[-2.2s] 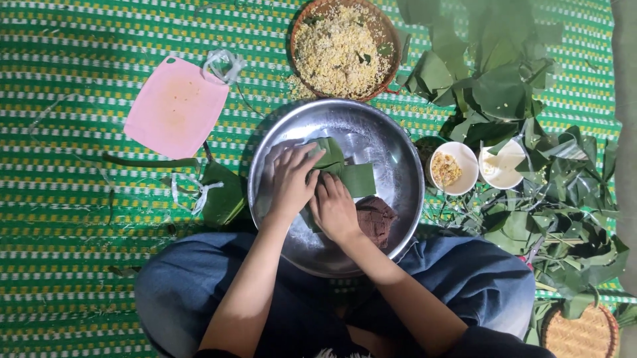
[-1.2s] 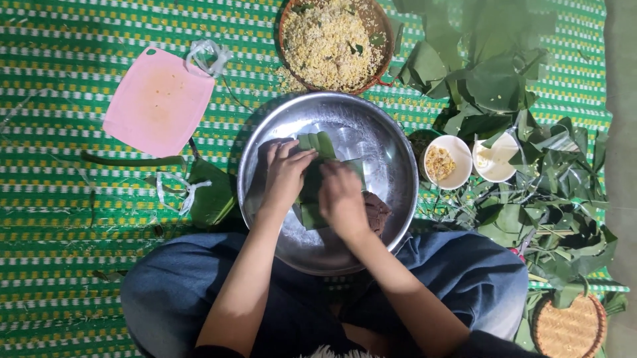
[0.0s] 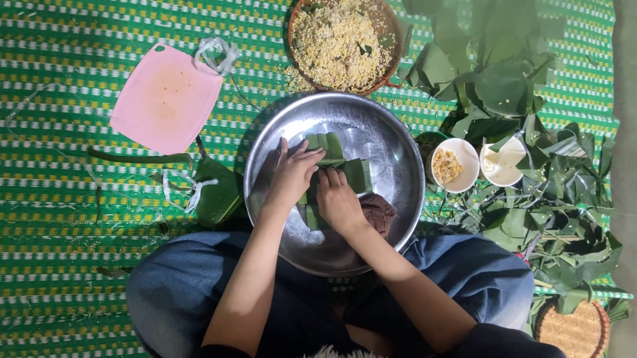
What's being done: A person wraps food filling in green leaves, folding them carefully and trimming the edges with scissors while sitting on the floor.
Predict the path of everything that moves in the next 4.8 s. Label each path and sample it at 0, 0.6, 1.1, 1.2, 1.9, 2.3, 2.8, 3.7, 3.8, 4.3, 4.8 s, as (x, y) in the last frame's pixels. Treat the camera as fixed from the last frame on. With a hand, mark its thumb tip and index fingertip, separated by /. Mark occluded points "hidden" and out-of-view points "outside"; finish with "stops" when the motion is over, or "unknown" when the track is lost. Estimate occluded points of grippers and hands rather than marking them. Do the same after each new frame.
left hand: (315, 167)/(325, 154) (312, 167)/(324, 155) (313, 168)/(324, 154) (312, 169)/(323, 154) (312, 170)/(324, 155) (314, 170)/(325, 151) (328, 178)/(333, 171) (327, 174)/(336, 169) (328, 173)/(334, 169) (312, 167)/(317, 158) (314, 163)/(316, 158)
right hand: (320, 187)/(321, 169) (326, 194)/(320, 184) (319, 200)/(316, 203) (320, 198)/(316, 203) (327, 188)/(330, 172) (356, 176)/(368, 176) (361, 168)/(366, 173) (338, 200)/(333, 173) (336, 200)/(333, 176) (326, 196)/(323, 171) (316, 184)/(333, 164)

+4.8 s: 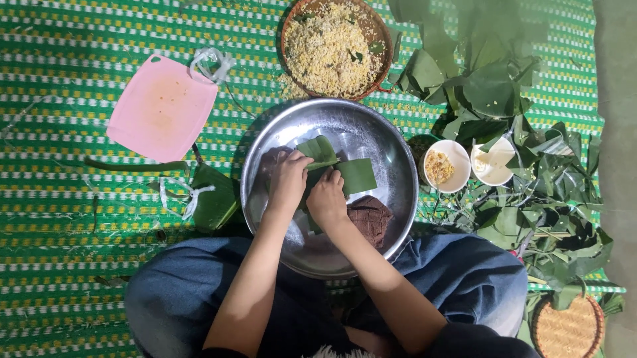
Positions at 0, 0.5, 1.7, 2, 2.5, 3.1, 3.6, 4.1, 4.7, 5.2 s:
folded green leaf wrapper with four flaps: (317, 177) (318, 183) (319, 189) (314, 182) (310, 186) (309, 193) stops
broad rounded green leaf piece: (489, 92) (489, 92) (489, 92) (489, 92) (489, 92) (489, 92) (458, 87) (509, 72) (628, 245) (552, 321)
left hand: (310, 168)/(312, 163) (307, 170)/(313, 163) (301, 182)/(297, 170) (295, 191)/(280, 181) (297, 201)/(287, 202) (319, 267)/(310, 242) (303, 261)/(304, 243) (296, 266)/(300, 252) (385, 281)/(390, 261) (472, 291)/(487, 291)
right hand: (313, 189)/(328, 168) (335, 190)/(325, 187) (364, 247)/(341, 220) (384, 257)/(375, 231) (378, 249)/(380, 224) (418, 221)/(426, 197) (478, 113)/(478, 108) (531, 99)/(530, 94) (603, 246)/(621, 252) outside/(484, 326)

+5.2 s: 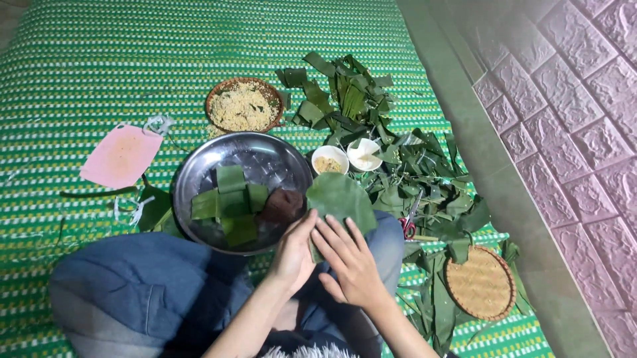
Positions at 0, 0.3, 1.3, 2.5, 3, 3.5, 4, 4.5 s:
broad rounded green leaf piece: (340, 204) (326, 212) (261, 196) (221, 201) (180, 189) (176, 191) (192, 190) (199, 192)
red-handled scissors: (409, 221) (408, 221) (406, 222) (307, 216) (308, 230) (277, 262) (284, 257) (288, 257)
left hand: (311, 216)/(326, 215) (306, 208)/(323, 206) (270, 222)/(267, 217) (246, 227)/(230, 212) (227, 219)/(220, 213) (230, 218)/(222, 205) (243, 221)/(239, 206) (249, 224)/(246, 208)
right hand: (316, 274)/(314, 232) (369, 209)/(371, 189) (402, 234)/(415, 241) (270, 239)/(282, 255) (293, 255)/(287, 258) (258, 294)/(276, 295) (269, 283)/(288, 294) (275, 281)/(284, 293)

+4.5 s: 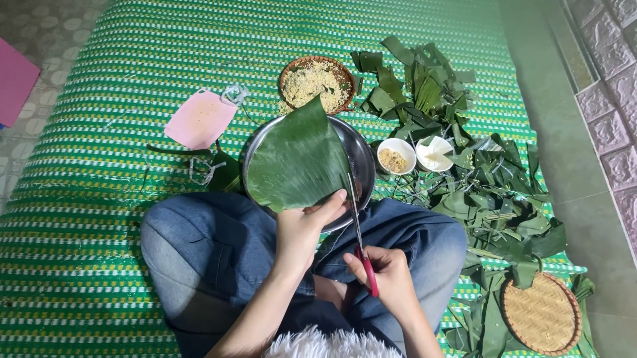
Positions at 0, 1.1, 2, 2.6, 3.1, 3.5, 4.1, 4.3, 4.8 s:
broad rounded green leaf piece: (299, 161) (304, 164) (321, 172) (322, 173) (323, 175) (337, 177) (367, 193) stops
red-handled scissors: (359, 241) (362, 245) (371, 241) (371, 242) (371, 240) (376, 240) (395, 238) stops
left hand: (339, 200)/(336, 185) (343, 205)/(341, 192) (355, 217)/(356, 207) (355, 218)/(355, 208) (355, 216)/(354, 205) (362, 219)/(363, 218) (378, 242)/(377, 235) (378, 240)/(378, 235) (378, 239)/(377, 230)
right hand: (348, 260)/(354, 274) (352, 262)/(366, 285) (358, 258)/(363, 276) (358, 257)/(365, 277) (359, 257)/(365, 279) (361, 254)/(362, 276) (376, 257)/(370, 262) stops

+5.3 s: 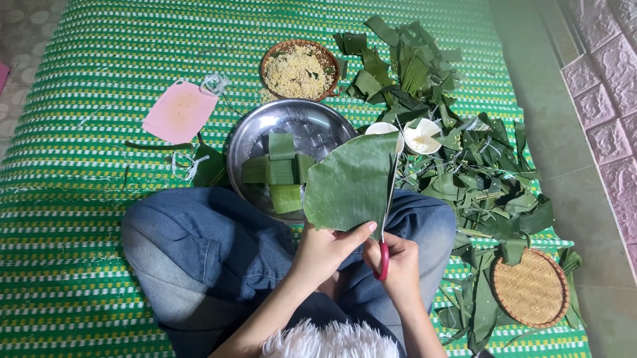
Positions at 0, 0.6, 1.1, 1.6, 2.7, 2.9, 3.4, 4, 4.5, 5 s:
broad rounded green leaf piece: (351, 182) (356, 177) (386, 188) (400, 196) (452, 171) (408, 161) (318, 181) (316, 184) (323, 189) (324, 188)
red-handled scissors: (384, 223) (386, 224) (402, 224) (411, 243) (484, 215) (507, 217) (450, 218) (370, 246) (372, 240) (373, 239)
left hand: (368, 230)/(367, 222) (364, 220)/(362, 231) (381, 231)/(372, 248) (395, 241)/(380, 253) (419, 193)/(413, 205) (389, 185)/(382, 195) (285, 196)/(279, 213) (280, 198)/(272, 219) (286, 202)/(275, 224) (289, 201)/(278, 225)
right hand: (369, 244)/(365, 254) (371, 240)/(367, 256) (384, 234)/(377, 240) (392, 240)/(395, 225) (463, 209)/(451, 236) (491, 209)/(477, 232) (450, 231)/(408, 230) (356, 264)/(371, 275) (361, 257)/(372, 274) (362, 254)/(373, 271)

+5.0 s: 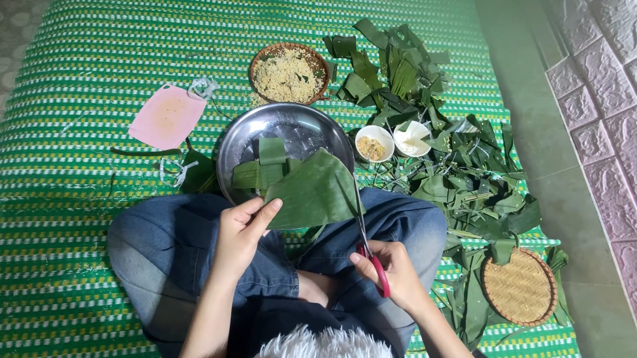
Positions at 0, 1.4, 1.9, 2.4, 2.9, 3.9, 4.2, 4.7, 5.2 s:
broad rounded green leaf piece: (313, 192) (310, 185) (312, 187) (336, 209) (382, 197) (376, 177) (356, 173) (374, 187) (350, 207)
red-handled scissors: (363, 242) (363, 237) (364, 241) (379, 240) (416, 233) (477, 223) (477, 217) (426, 206) (407, 183)
left hand: (277, 206)/(266, 231) (275, 200)/(280, 212) (277, 201)/(280, 214) (299, 213)/(286, 235) (346, 194)/(339, 213) (344, 189)/(352, 186) (342, 193)/(339, 192) (350, 219)/(362, 211) (356, 245)/(363, 213)
right hand: (353, 258)/(363, 275) (351, 253)/(367, 273) (351, 258)/(364, 281) (363, 253)/(362, 266) (399, 243)/(396, 259) (440, 234)/(453, 206) (440, 216)/(462, 202) (379, 213)/(382, 202) (385, 215)/(398, 218)

